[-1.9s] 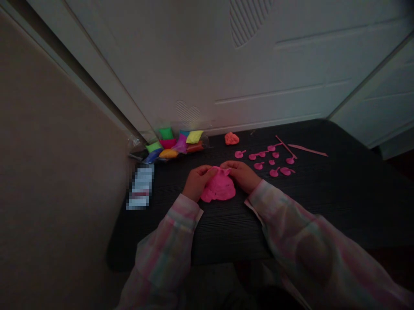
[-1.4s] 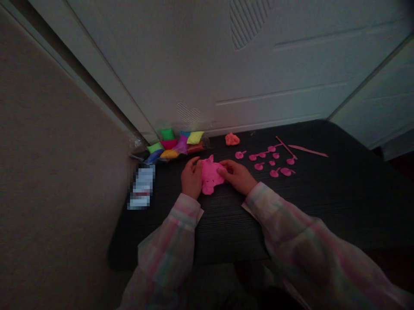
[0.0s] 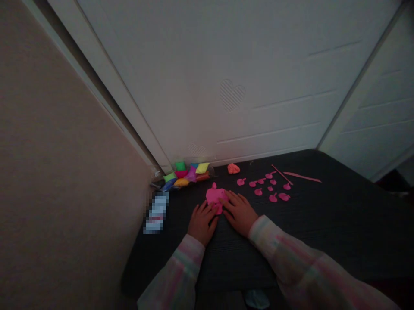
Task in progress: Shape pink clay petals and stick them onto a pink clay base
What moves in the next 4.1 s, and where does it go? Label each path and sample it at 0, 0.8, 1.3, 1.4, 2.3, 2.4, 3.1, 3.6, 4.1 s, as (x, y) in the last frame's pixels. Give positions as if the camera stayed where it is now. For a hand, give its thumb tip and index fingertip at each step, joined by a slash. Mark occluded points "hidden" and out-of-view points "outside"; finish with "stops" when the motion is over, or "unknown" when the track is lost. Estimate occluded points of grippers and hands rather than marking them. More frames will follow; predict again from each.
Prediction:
left hand: (216, 218)/(219, 207) (216, 218)/(218, 213) (214, 223)/(218, 214) (213, 223)/(217, 215) (212, 226)/(215, 213) (212, 225)/(215, 213) (210, 224)/(214, 216) (209, 226)/(213, 215) (212, 201)/(210, 197)
right hand: (225, 212)/(219, 201) (226, 219)/(218, 213) (227, 222)/(217, 216) (228, 221)/(218, 216) (229, 222)/(220, 213) (222, 222)/(215, 212) (223, 223)/(216, 214) (224, 223)/(215, 215) (232, 202)/(226, 197)

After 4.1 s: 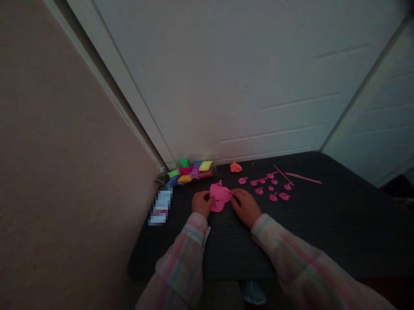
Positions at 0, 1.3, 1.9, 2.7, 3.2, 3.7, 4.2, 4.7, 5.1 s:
large flat pink clay base: (220, 196) (228, 181) (228, 182) (226, 180) (226, 181) (227, 181) (228, 181) (231, 191) (227, 197)
left hand: (214, 197)/(212, 193) (232, 189)/(230, 181) (233, 190)/(229, 181) (231, 189)/(226, 177) (234, 193)/(230, 179) (234, 192)/(228, 180) (233, 192)/(230, 182) (232, 202)/(233, 192) (220, 194)/(220, 195)
right hand: (233, 199)/(228, 194) (235, 190)/(236, 189) (234, 191)/(237, 187) (235, 191)/(236, 186) (238, 188)/(237, 189) (236, 189)/(235, 190) (234, 192)/(235, 193) (240, 186)/(239, 181) (236, 196)/(235, 189)

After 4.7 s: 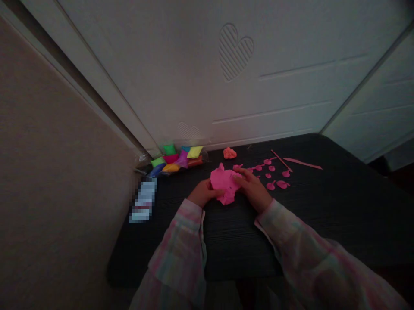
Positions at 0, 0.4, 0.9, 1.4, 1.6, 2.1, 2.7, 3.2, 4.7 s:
large flat pink clay base: (224, 184) (219, 190) stops
pink clay petal: (256, 179) (256, 179) (256, 179) (256, 179) (249, 180) (234, 183) (215, 186) (215, 182) (213, 172)
left hand: (225, 195)/(226, 182) (211, 185)/(211, 186) (213, 195)/(219, 186) (208, 193)/(213, 182) (207, 192)/(210, 184) (205, 190)/(208, 184) (215, 194)/(214, 186) (210, 190)/(211, 187) (214, 176)/(208, 164)
right hand: (234, 176)/(233, 170) (229, 187)/(227, 179) (222, 204)/(215, 200) (228, 192)/(223, 187) (253, 171)/(254, 167) (253, 173)/(256, 173) (222, 195)/(218, 193) (221, 191)/(221, 189) (223, 189)/(221, 190)

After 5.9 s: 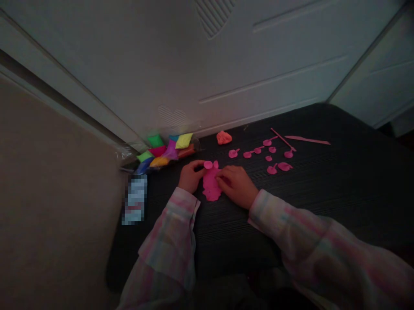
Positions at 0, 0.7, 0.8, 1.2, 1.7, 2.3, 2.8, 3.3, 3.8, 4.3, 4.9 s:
large flat pink clay base: (212, 183) (212, 184) (212, 184) (212, 184) (212, 184) (211, 185) (215, 185) (214, 185) (214, 185) (207, 194) (213, 190)
pink clay petal: (208, 164) (207, 165) (208, 165) (209, 164) (210, 164) (212, 169) (212, 169) (212, 169) (212, 172) (210, 173) (206, 175)
left hand: (208, 169)/(209, 164) (208, 170)/(209, 166) (209, 170)/(209, 166) (210, 169)/(210, 166) (210, 169)/(212, 166) (202, 168)/(203, 163) (209, 175)/(209, 172) (205, 172)/(206, 172) (210, 173)/(209, 172) (203, 180)/(201, 176) (208, 174)/(208, 169)
right hand: (218, 180)/(216, 180) (218, 180)/(215, 180) (218, 180)/(216, 180) (219, 182)/(215, 178) (218, 183)/(214, 178) (219, 183)/(214, 177) (235, 165)/(228, 159) (232, 165)/(227, 163) (231, 165)/(226, 162) (232, 163)/(227, 159) (220, 178)/(218, 176)

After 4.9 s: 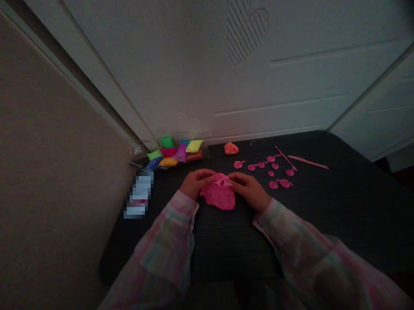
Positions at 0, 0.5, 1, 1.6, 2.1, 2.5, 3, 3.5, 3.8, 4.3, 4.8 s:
large flat pink clay base: (219, 195) (220, 200) (222, 200) (222, 199) (223, 198) (223, 198) (223, 198) (224, 198) (223, 194) (232, 192) (231, 191)
left hand: (215, 179)/(216, 174) (219, 185)/(219, 182) (221, 185)/(221, 185) (220, 185)/(221, 181) (220, 186)/(223, 182) (221, 189)/(223, 183) (222, 183)/(223, 179) (223, 184)/(224, 180) (219, 179)/(217, 171) (228, 200)/(235, 193) (233, 221)/(238, 194)
right hand: (227, 184)/(224, 182) (225, 188)/(223, 186) (226, 188)/(224, 187) (227, 185)/(225, 184) (226, 186)/(223, 183) (226, 186)/(222, 182) (227, 185)/(222, 181) (228, 184)/(223, 181) (228, 181)/(225, 179) (241, 172)/(236, 167) (240, 174)/(234, 169)

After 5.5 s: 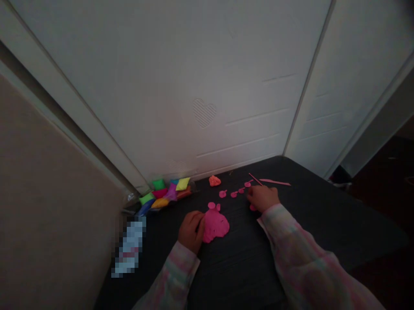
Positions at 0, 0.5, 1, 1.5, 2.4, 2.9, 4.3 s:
small pink clay petal: (239, 199) (229, 200) (212, 219) hidden hidden hidden hidden
left hand: (203, 221)/(207, 217) (207, 222)/(209, 217) (210, 223)/(209, 217) (212, 213)/(208, 207) (216, 211)/(207, 201) (216, 211)/(212, 206) (214, 213)/(215, 210)
right hand: (249, 195)/(250, 197) (230, 200)/(229, 198) (215, 221)/(214, 216) (216, 238)/(215, 238) (214, 236)/(214, 235) (215, 236)/(214, 236) (221, 214)/(219, 211)

